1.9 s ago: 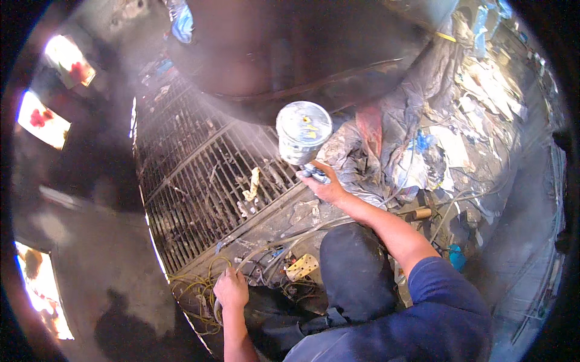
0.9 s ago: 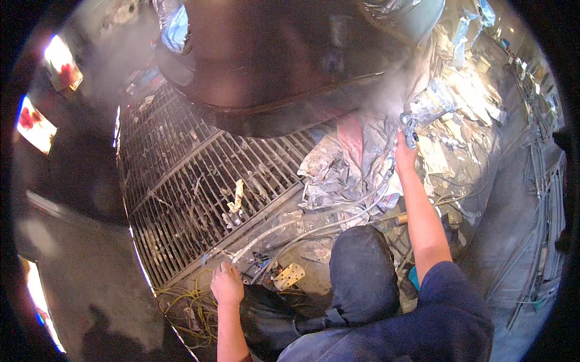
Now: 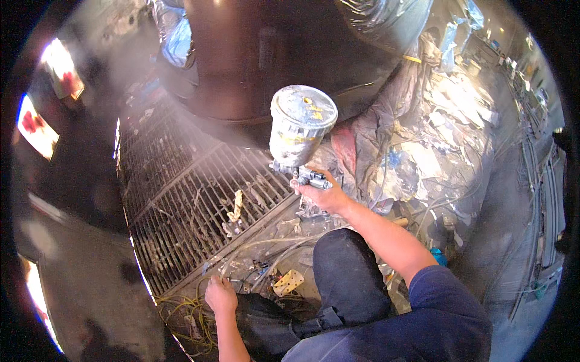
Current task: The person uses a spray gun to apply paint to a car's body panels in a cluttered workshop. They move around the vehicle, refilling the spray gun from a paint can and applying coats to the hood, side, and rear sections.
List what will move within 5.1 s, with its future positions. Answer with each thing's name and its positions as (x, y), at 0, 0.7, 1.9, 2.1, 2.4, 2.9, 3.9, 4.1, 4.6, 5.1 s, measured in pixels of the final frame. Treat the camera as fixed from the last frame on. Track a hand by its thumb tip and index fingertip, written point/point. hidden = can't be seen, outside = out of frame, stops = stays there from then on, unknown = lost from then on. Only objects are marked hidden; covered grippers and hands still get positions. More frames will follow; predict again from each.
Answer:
paint spray gun with cup: (301, 140) (415, 97) (304, 93) (353, 79) (405, 76) (437, 73) (326, 49) (380, 44) (432, 61) (432, 44)
beige air hose: (267, 242) (320, 221) (282, 234) (299, 225) (321, 218) (332, 204) (299, 223) (318, 216) (341, 207) (333, 207)
left hand: (225, 280)/(219, 283) (239, 271)/(234, 271) (227, 272)/(221, 273) (230, 268)/(225, 271) (236, 269)/(230, 271) (239, 270)/(234, 273) (229, 270)/(224, 273) (231, 267)/(227, 269) (242, 270)/(236, 273) (237, 264)/(231, 272)
right hand: (295, 188)/(294, 183) (395, 120)/(395, 125) (295, 151)/(300, 160) (336, 125)/(338, 131) (382, 107)/(386, 116) (412, 94)/(411, 100) (313, 110)/(317, 117) (359, 89)/(362, 98) (412, 82)/(413, 88) (405, 73)/(405, 81)

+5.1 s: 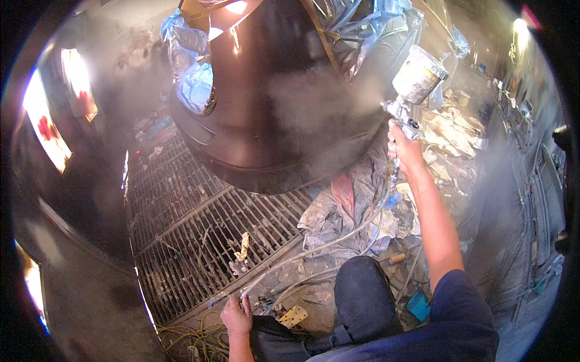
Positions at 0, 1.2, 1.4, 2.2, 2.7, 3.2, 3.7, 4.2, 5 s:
paint spray gun with cup: (412, 93) (403, 55) (355, 34) outside outside outside (238, 179) (225, 257) (68, 320)
beige air hose: (333, 243) (325, 238) (313, 239) (319, 230) (313, 226) (319, 229) (292, 271) (258, 292) (155, 175)
left hand: (245, 297)/(239, 303) (243, 296)/(238, 303) (243, 295)/(238, 303) (244, 294)/(239, 301) (243, 294)/(239, 301) (244, 295)/(240, 300) (251, 298)/(245, 305) (235, 331)/(233, 332) (84, 270)/(91, 258)
right hand: (390, 123)/(391, 130) (379, 95)/(378, 101) (337, 86)/(340, 93) (357, 39)/(358, 48) (234, 19)/(239, 29) (368, 27)/(366, 31) (294, 204)/(292, 189) (266, 264)/(256, 249) (110, 333)/(101, 273)

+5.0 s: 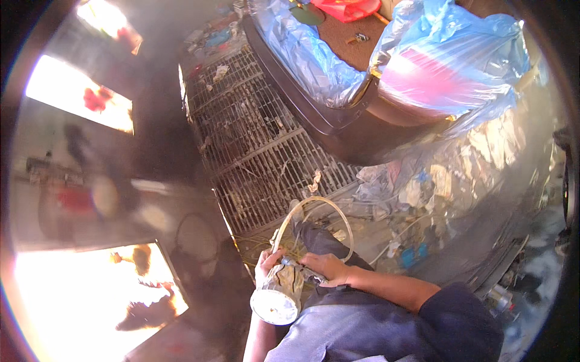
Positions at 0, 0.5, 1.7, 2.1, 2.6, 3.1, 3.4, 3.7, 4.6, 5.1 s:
paint spray gun with cup: (281, 290) (216, 225) (342, 202) (327, 176) (284, 116) (269, 103) (293, 138) (326, 185) (266, 89) (303, 113)
beige air hose: (317, 199) (274, 159) (252, 204) (248, 194) (237, 177) (238, 172) (244, 182) (249, 196) (231, 169) (235, 176)
left hand: (287, 261)/(283, 251) (221, 207)/(224, 200) (220, 233)/(223, 224) (218, 234)/(221, 229) (216, 230)/(218, 226) (220, 228)/(221, 224) (222, 233)/(224, 228) stops
right hand: (314, 284)/(300, 260) (251, 230)/(243, 203) (319, 207)/(330, 209) (309, 179)/(319, 181) (276, 132)/(284, 130) (265, 119)/(270, 119) (281, 148)/(287, 144) (305, 186)/(314, 187) (260, 108)/(265, 107) (281, 130)/(288, 129)

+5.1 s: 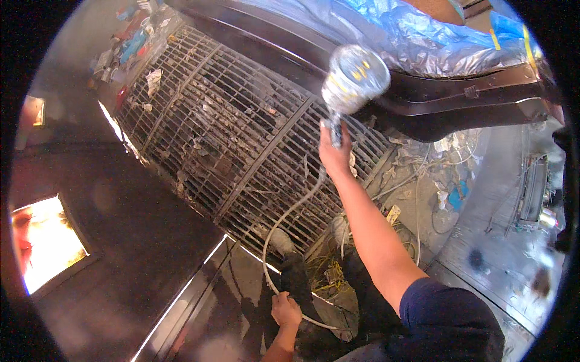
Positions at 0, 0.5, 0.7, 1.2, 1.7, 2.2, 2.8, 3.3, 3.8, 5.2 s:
paint spray gun with cup: (350, 89) (456, 167) (439, 130) (299, 25) (382, 63) (476, 200) (484, 186) (499, 159) (554, 182) (363, 10)
beige air hose: (276, 224) (300, 232) (281, 229) (235, 222) (277, 233) (326, 227) (366, 238) (401, 240) (443, 227) (66, 97)
left hand: (290, 298)/(286, 293) (281, 309)/(278, 301) (273, 313)/(269, 305) (265, 322)/(260, 316) (266, 326)/(263, 317) (273, 326)/(273, 317) (289, 320)/(271, 300) (296, 320)/(277, 299) (303, 302)/(294, 274) (25, 161)/(30, 150)
right hand: (323, 124)/(330, 120) (418, 185)/(422, 184) (405, 154)/(409, 156) (282, 61)/(288, 67) (356, 106)/(357, 106) (437, 197)/(433, 197) (458, 199)/(458, 194) (486, 197)/(486, 188) (533, 202)/(535, 198) (278, 36)/(286, 35)

